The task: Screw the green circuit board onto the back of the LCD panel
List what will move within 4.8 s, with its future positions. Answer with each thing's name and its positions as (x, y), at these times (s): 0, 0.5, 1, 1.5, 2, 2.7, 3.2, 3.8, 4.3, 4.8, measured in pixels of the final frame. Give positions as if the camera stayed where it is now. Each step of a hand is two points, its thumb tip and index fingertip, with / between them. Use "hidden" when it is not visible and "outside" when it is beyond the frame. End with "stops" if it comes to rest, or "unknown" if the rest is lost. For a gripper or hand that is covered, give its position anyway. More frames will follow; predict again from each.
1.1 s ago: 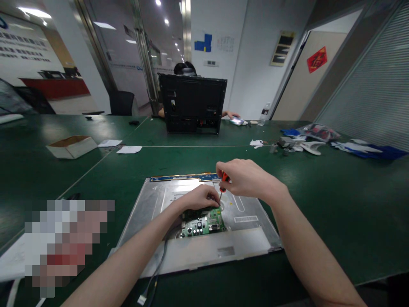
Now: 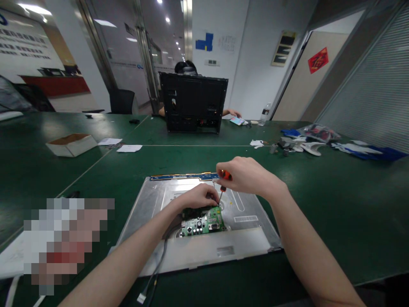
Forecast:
orange-handled screwdriver: (224, 183) (225, 185) (225, 186) (223, 185) (224, 184) (223, 184) (223, 184) (224, 185) (227, 182) (233, 177)
left hand: (216, 205)/(219, 205) (218, 206)/(220, 206) (221, 207)/(220, 206) (219, 207)/(220, 206) (219, 206)/(220, 206) (217, 206)/(220, 205) (218, 205)/(220, 205) (218, 206)/(219, 205) (218, 206)/(219, 204) (200, 186)/(201, 186)
right hand: (220, 181)/(223, 178) (222, 183)/(221, 179) (222, 182)/(222, 177) (224, 184)/(219, 176) (220, 181)/(226, 176) (225, 181)/(224, 177) (221, 182)/(224, 177) (222, 183)/(224, 179) (224, 180)/(227, 175) (231, 175)/(236, 172)

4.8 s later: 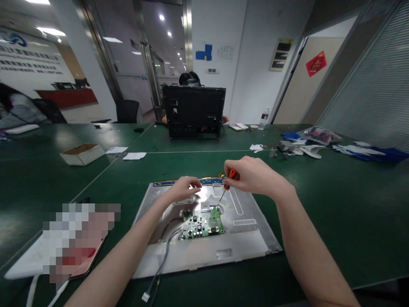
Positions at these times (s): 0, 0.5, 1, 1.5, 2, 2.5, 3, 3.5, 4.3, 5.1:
orange-handled screwdriver: (229, 182) (239, 183) (241, 187) (235, 193) (238, 191) (239, 191) (240, 190) (244, 197) (235, 216) (235, 215)
left hand: (200, 191)/(201, 191) (188, 202)/(189, 204) (222, 224)/(226, 229) (222, 235)/(229, 235) (222, 238)/(228, 238) (223, 235)/(226, 238) (222, 234)/(225, 238) (223, 234)/(225, 236) (221, 235)/(224, 236) (220, 236)/(224, 237)
right hand: (227, 180)/(231, 177) (240, 181)/(243, 179) (244, 186)/(245, 186) (239, 192)/(239, 191) (241, 189)/(243, 189) (241, 191)/(242, 189) (246, 188)/(247, 185) (251, 185)/(249, 186) (232, 211)/(232, 197) (231, 210)/(232, 197)

